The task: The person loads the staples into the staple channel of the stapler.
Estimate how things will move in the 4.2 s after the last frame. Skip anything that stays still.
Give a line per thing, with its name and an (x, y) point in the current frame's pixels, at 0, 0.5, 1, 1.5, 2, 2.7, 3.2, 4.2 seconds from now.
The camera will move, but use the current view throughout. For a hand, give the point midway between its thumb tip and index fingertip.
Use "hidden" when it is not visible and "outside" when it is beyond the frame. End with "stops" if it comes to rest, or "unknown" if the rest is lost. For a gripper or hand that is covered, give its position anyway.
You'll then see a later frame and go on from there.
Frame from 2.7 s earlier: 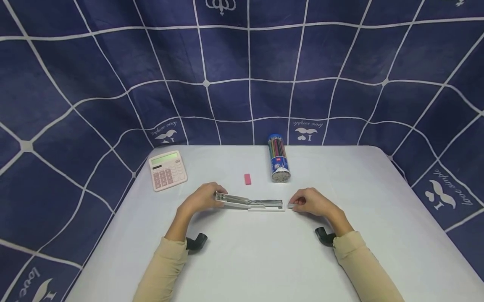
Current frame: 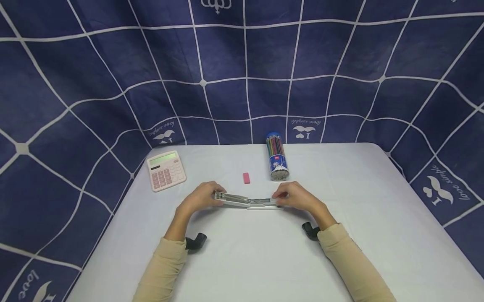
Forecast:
white and metal stapler: (249, 201) (249, 202) (249, 202) (249, 201) (252, 200) (258, 199) (261, 198) (269, 198)
left hand: (220, 200) (220, 200) (219, 200) (224, 194) (235, 189) (249, 189) (256, 188) (275, 196)

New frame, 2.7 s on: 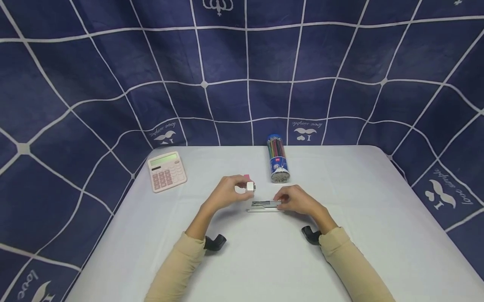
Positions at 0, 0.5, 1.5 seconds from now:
white and metal stapler: (258, 200) (261, 199) (269, 200)
left hand: (250, 191) (256, 190) (276, 198)

